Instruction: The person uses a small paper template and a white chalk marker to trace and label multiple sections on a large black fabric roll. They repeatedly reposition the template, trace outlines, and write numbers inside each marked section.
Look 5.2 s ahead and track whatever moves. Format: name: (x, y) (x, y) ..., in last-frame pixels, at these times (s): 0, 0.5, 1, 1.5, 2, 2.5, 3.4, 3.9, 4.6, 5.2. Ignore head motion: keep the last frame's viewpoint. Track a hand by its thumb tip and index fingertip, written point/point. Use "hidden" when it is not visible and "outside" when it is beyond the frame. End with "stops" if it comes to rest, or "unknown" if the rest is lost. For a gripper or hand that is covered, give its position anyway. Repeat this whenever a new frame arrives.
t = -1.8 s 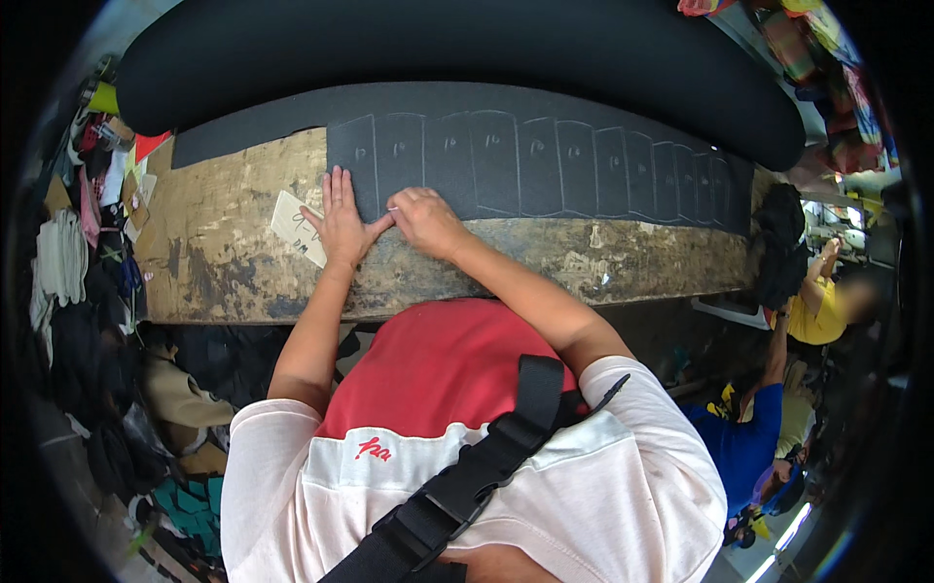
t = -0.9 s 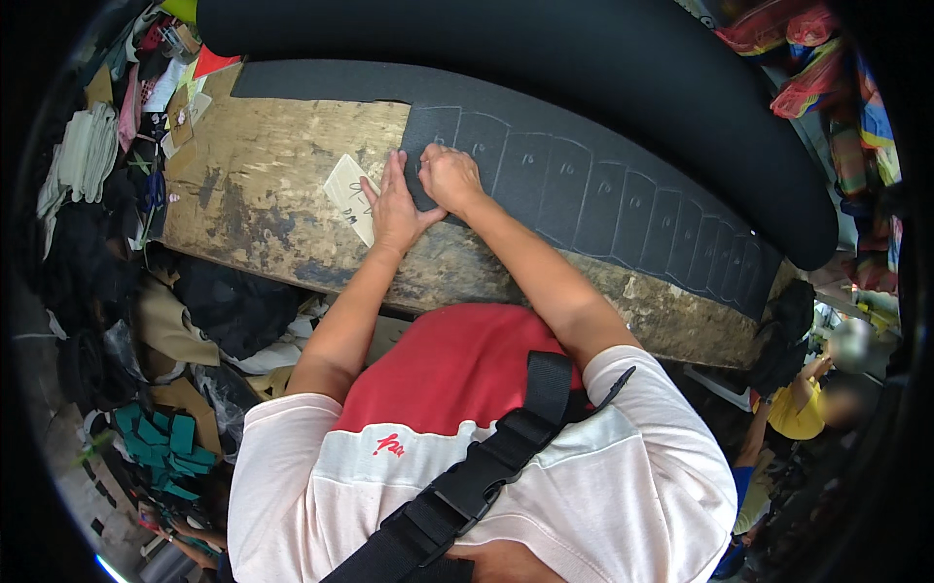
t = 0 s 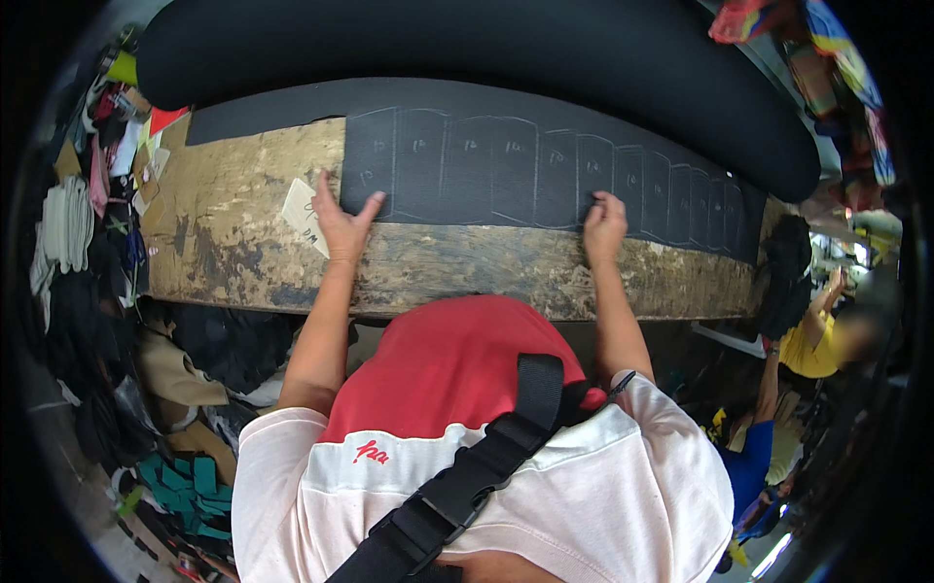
beige paper template: (302, 213) (312, 228) (313, 228) (317, 230) (298, 206) (303, 228) (314, 132) (321, 206) (335, 277) (347, 276)
white chalk marker: (412, 173) (415, 178) (417, 183) (513, 180) (636, 191) (665, 226) hidden hidden (692, 348) (743, 111)
large black fabric roll: (489, 32) (489, 32) (489, 32) (489, 32) (489, 32) (489, 32) (596, 45) (597, 98) (545, 155) (511, 92)
left hand: (381, 196)/(325, 171) (317, 220)/(273, 223) (316, 218)/(253, 216) (316, 217)/(259, 218) (299, 196)/(257, 213) (262, 205)/(252, 222) (304, 107)/(308, 113) (307, 170)/(311, 178) (314, 226)/(322, 243) (318, 234)/(329, 246)
right hand: (599, 206)/(599, 194) (623, 229)/(631, 215) (429, 217)/(413, 188) (511, 209)/(513, 182) (623, 207)/(631, 192) (661, 227)/(668, 218) (688, 241)/(691, 249) (681, 302)/(685, 308) (689, 327)/(699, 341) (671, 91)/(727, 101)

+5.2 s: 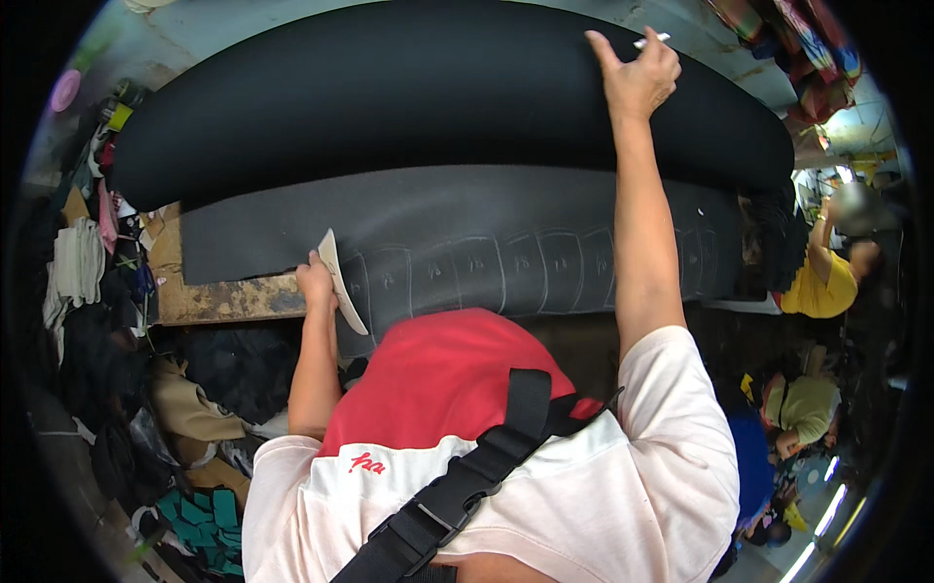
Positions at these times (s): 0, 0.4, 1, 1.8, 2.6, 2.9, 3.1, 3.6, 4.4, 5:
beige paper template: (340, 283) (329, 292) hidden hidden hidden hidden hidden hidden (228, 229) (238, 72)
white chalk marker: (651, 41) (471, 224) (365, 229) hidden hidden hidden hidden hidden (345, 218) (367, 213)
large black fabric roll: (452, 87) (462, 61) (432, 80) (345, 146) (345, 146) (345, 146) (345, 146) (345, 146) (402, 123) (468, 32)
left hand: (311, 249)/(322, 261) (308, 256)/(315, 268) (296, 345)/(306, 351) (291, 353)/(305, 358) (282, 345)/(300, 353) (273, 336)/(293, 343) (270, 326)/(292, 333) (243, 349)/(269, 348) (226, 213)/(203, 220) (264, 33)/(236, 18)
right hand: (582, 45)/(636, 38) (461, 283)/(461, 229) (385, 285)/(364, 235) (363, 319)/(346, 281) (368, 321)/(357, 290) (367, 317)/(358, 288) (365, 312)/(360, 287) (352, 293)/(340, 253) (359, 278)/(342, 223) (358, 273)/(361, 219)

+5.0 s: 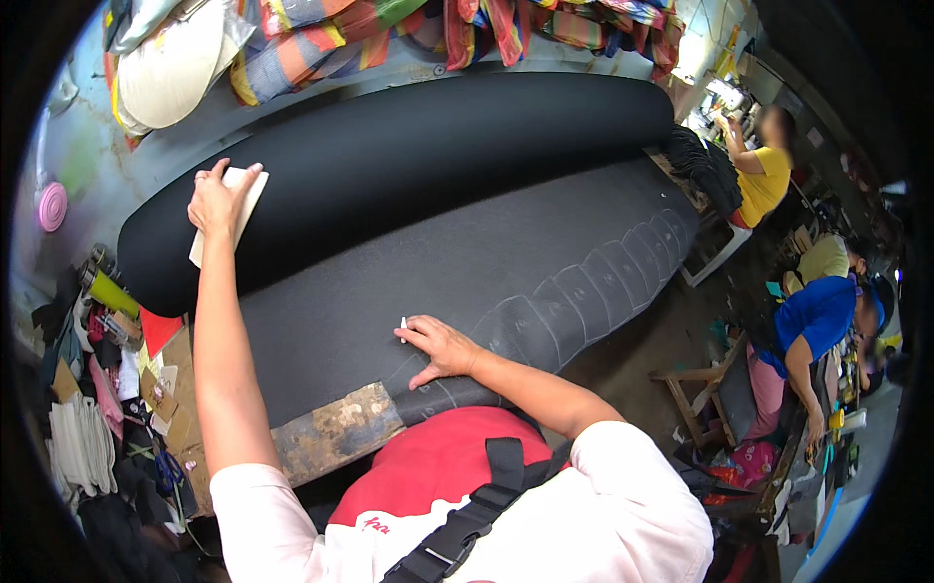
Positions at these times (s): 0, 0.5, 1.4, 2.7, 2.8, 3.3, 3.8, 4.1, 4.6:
beige paper template: (242, 207) (261, 197) (301, 299) (315, 305) stops
white chalk marker: (403, 324) (453, 328) (458, 332) (336, 291) (328, 287) (294, 248) (314, 248) stops
large black fabric roll: (409, 153) (422, 141) (329, 166) stops
left hand: (257, 170)/(223, 160) (274, 163)/(233, 149) (268, 270)/(273, 268) (325, 284)/(329, 278) (315, 279)/(320, 274) (280, 247)/(284, 232) (298, 248)/(299, 233) (298, 250)/(295, 232) (301, 252)/(282, 224)
right hand: (416, 387)/(400, 331) (462, 395)/(448, 333) (452, 364)/(452, 334) (336, 297)/(335, 288) (329, 292)/(328, 284) (300, 251)/(296, 248) (316, 254)/(315, 243) stops

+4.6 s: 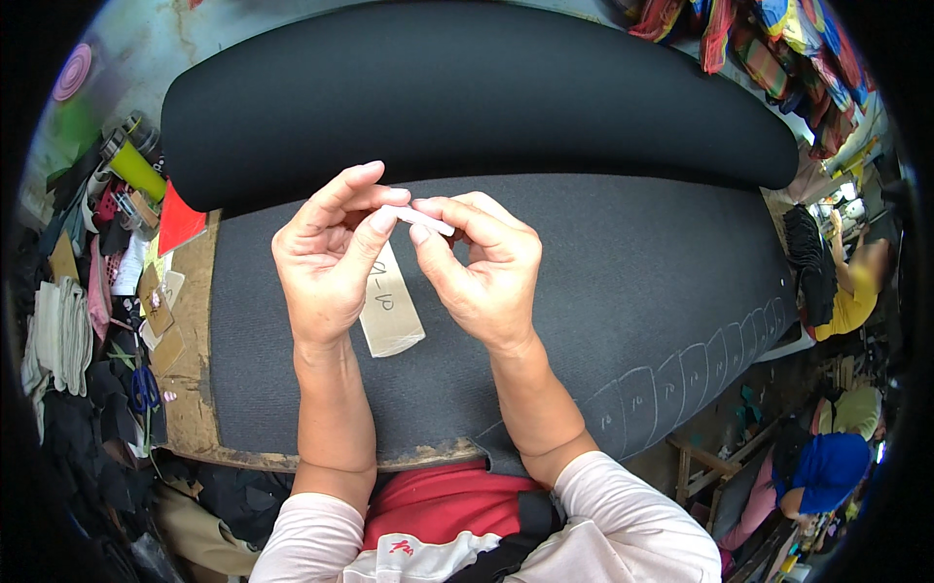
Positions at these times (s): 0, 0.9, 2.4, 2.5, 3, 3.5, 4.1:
white chalk marker: (420, 219) (423, 216) (412, 202) (414, 203) (424, 208) (435, 207) (419, 211)
left hand: (391, 216)/(372, 159) (407, 212)/(347, 146) (400, 198)/(410, 196) (401, 199)/(411, 199) (411, 203)/(413, 201) (407, 203)/(413, 201) (401, 200)/(409, 191)
right hand: (417, 228)/(419, 206) (421, 220)/(423, 204) (407, 220)/(425, 194) (413, 224)/(425, 202) (429, 221)/(434, 205) (448, 210)/(429, 206) (434, 209)/(415, 208)

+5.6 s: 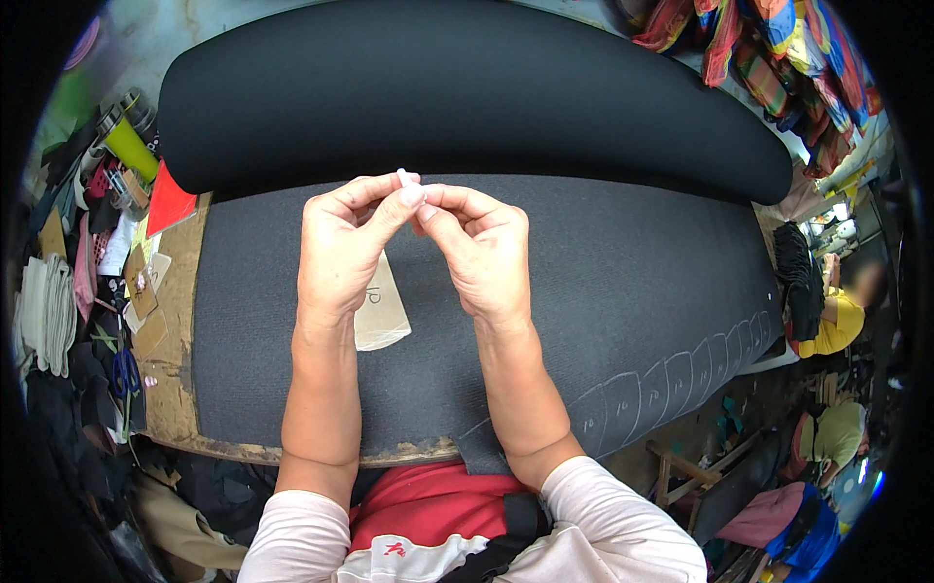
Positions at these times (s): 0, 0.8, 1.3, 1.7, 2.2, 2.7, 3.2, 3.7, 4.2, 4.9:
white chalk marker: (409, 185) (412, 211) (416, 213) (413, 199) (410, 204) (404, 198) (407, 202) (404, 191) (409, 189) (420, 201)
left hand: (409, 190)/(414, 175) (392, 207)/(409, 195) (394, 205)/(407, 196) (397, 201)/(405, 189) (384, 192)/(400, 172) (390, 194)/(393, 172) (399, 203)/(406, 181) (393, 186)/(394, 160) (399, 189)/(403, 168) (394, 193)/(413, 184)
right hand: (422, 203)/(411, 191) (430, 209)/(431, 183) (435, 203)/(427, 186) (411, 217)/(412, 198) (431, 197)/(401, 215) (404, 210)/(405, 193) (422, 207)/(406, 207) (408, 206)/(415, 188) (421, 199)/(417, 186) (442, 189)/(416, 219)

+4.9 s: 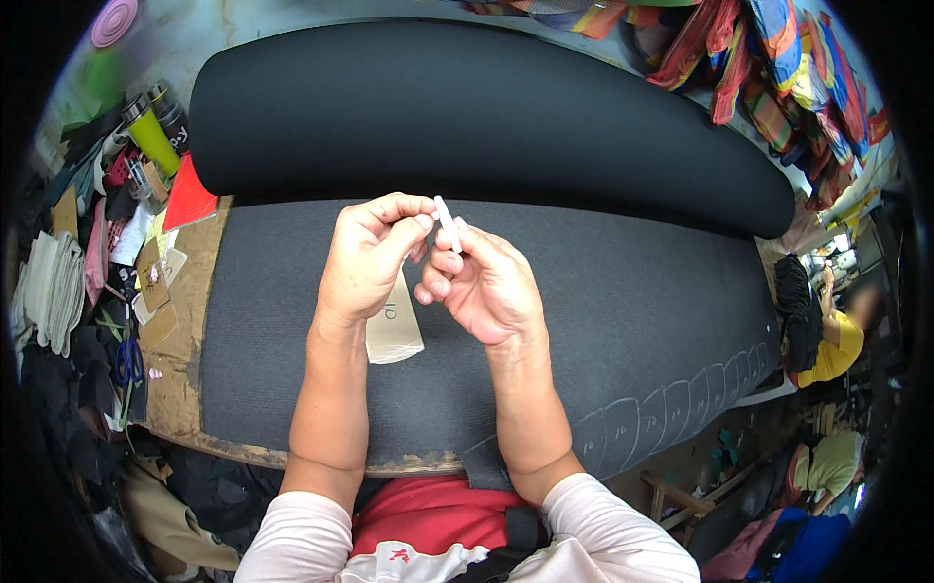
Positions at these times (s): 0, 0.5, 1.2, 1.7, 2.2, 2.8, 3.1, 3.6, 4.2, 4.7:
white chalk marker: (448, 224) (445, 225) (434, 216) (450, 220) (437, 225) (445, 214) (444, 220) (436, 206) (438, 208) (446, 211)
left hand: (424, 215)/(441, 207) (436, 210)/(447, 199) (423, 207)/(429, 199) (426, 208)/(433, 203) (426, 208)/(438, 201) (426, 205)/(442, 200) (424, 202)/(443, 198) (422, 201)/(433, 191) (421, 201)/(433, 203) (417, 192)/(434, 190)
right hand: (468, 214)/(444, 241) (464, 213)/(436, 239) (440, 229)/(445, 213) (469, 220)/(444, 233) (450, 225)/(429, 232) (462, 220)/(439, 225) (462, 219)/(439, 231) (442, 223)/(439, 214) (438, 228)/(430, 218) (458, 222)/(435, 222)

